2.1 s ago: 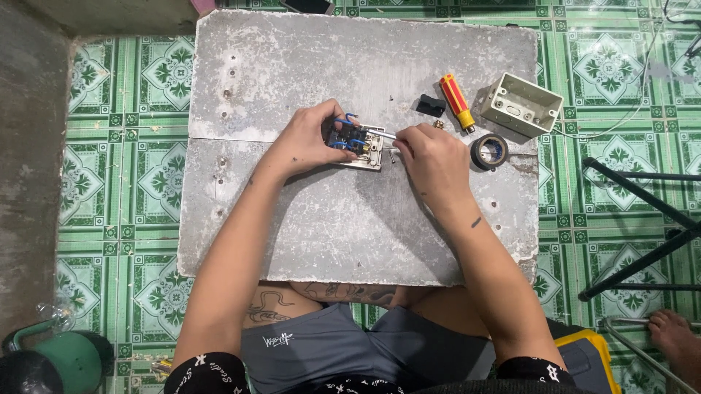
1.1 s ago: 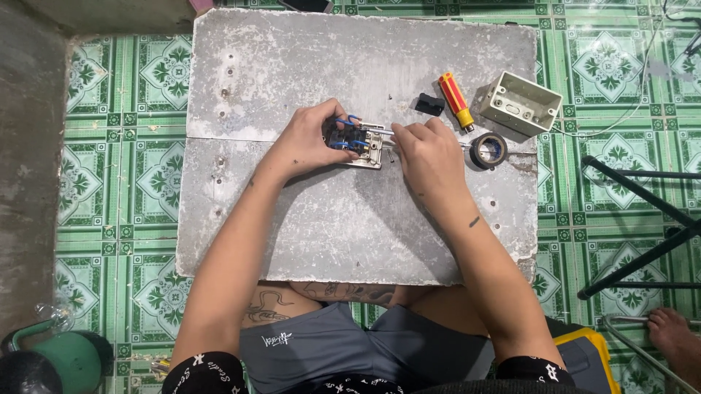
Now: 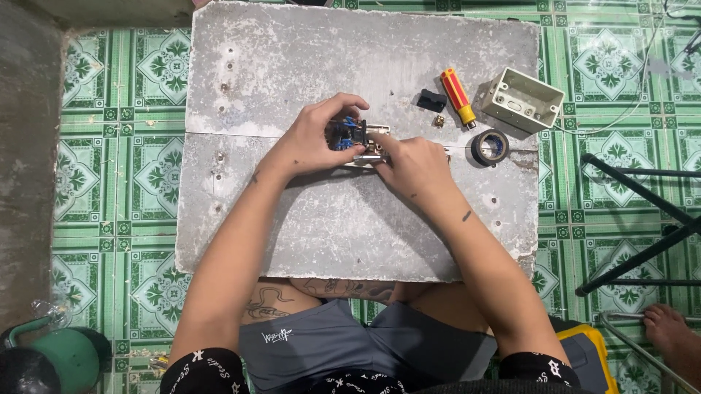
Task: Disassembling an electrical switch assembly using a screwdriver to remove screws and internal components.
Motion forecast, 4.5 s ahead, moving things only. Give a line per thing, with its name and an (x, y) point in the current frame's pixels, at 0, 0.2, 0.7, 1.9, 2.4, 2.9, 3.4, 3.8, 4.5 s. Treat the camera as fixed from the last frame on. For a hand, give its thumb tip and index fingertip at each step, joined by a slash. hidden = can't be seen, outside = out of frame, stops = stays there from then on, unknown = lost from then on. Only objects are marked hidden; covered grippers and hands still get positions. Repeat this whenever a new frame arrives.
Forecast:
metal screwdriver shaft: (375, 159) (370, 160) (398, 144) (380, 153) (383, 150) (377, 157) (373, 165) stops
black plastic switch housing: (336, 132) (341, 132) (343, 136) stops
right hand: (380, 164)/(375, 140) (382, 163)/(379, 148) (400, 153)/(395, 140) (383, 167)/(385, 156) (383, 165)/(390, 155) (377, 178)/(383, 165) (380, 179)/(378, 166) (381, 178)/(373, 165) (387, 170)/(379, 168)

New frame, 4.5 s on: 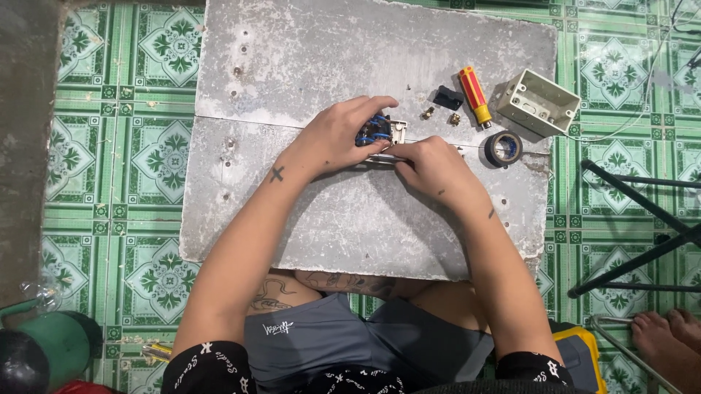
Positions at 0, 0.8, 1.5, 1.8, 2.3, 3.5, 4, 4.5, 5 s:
white switch assembly with blue wires: (379, 138) (382, 135) (394, 136) (392, 136) (387, 135) (388, 135) (387, 126) (377, 125) (382, 130)
metal screwdriver shaft: (389, 158) (397, 148) (394, 148) (396, 150) (399, 150) (394, 138) (415, 140) (399, 151) (414, 132)
black plastic switch housing: (366, 130) hidden hidden hidden hidden hidden (372, 127) (383, 113) (371, 81)
left hand: (385, 145)/(399, 103) (392, 146)/(396, 105) (387, 153)/(406, 109) (390, 152)/(406, 107) (392, 146)/(403, 102) (387, 144)/(402, 99) (384, 138)/(397, 95) (389, 131)/(397, 94) (358, 88)/(379, 67)
right hand: (402, 165)/(393, 163) (406, 161)/(403, 151) (400, 164)/(408, 151) (401, 164)/(409, 152) (409, 163)/(406, 149) (408, 150)/(409, 137) (420, 151)/(419, 141) (403, 158)/(393, 144) (409, 141)/(407, 120)

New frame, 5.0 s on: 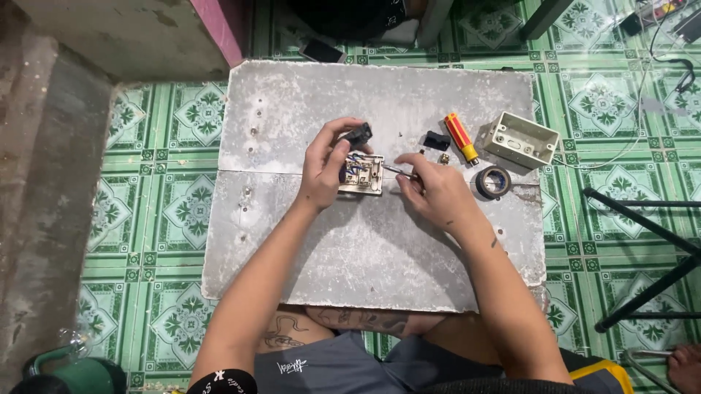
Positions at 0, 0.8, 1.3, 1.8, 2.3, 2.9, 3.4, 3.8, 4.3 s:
metal screwdriver shaft: (403, 173) (447, 164) (476, 158) (483, 154) (481, 136) (483, 139) (480, 151) (478, 161) (476, 167)
black plastic switch housing: (357, 135) (377, 151) (376, 173) (390, 187) (391, 179) (395, 165) (388, 168) (391, 172) (389, 174)
left hand: (346, 141)/(363, 123) (352, 145)/(369, 139) (365, 150)/(391, 173) (403, 199)/(405, 191) (402, 191)/(405, 168) (399, 173)/(412, 147) (388, 166)/(399, 157) (395, 180)/(403, 154) (398, 185)/(393, 165)
right hand: (399, 181)/(396, 163) (464, 145)/(454, 132) (470, 141)/(440, 144) (473, 134)/(453, 148) (474, 132)/(452, 146) (488, 131)/(486, 132) (481, 147)/(492, 140) (478, 157)/(487, 149) (471, 161)/(478, 160)

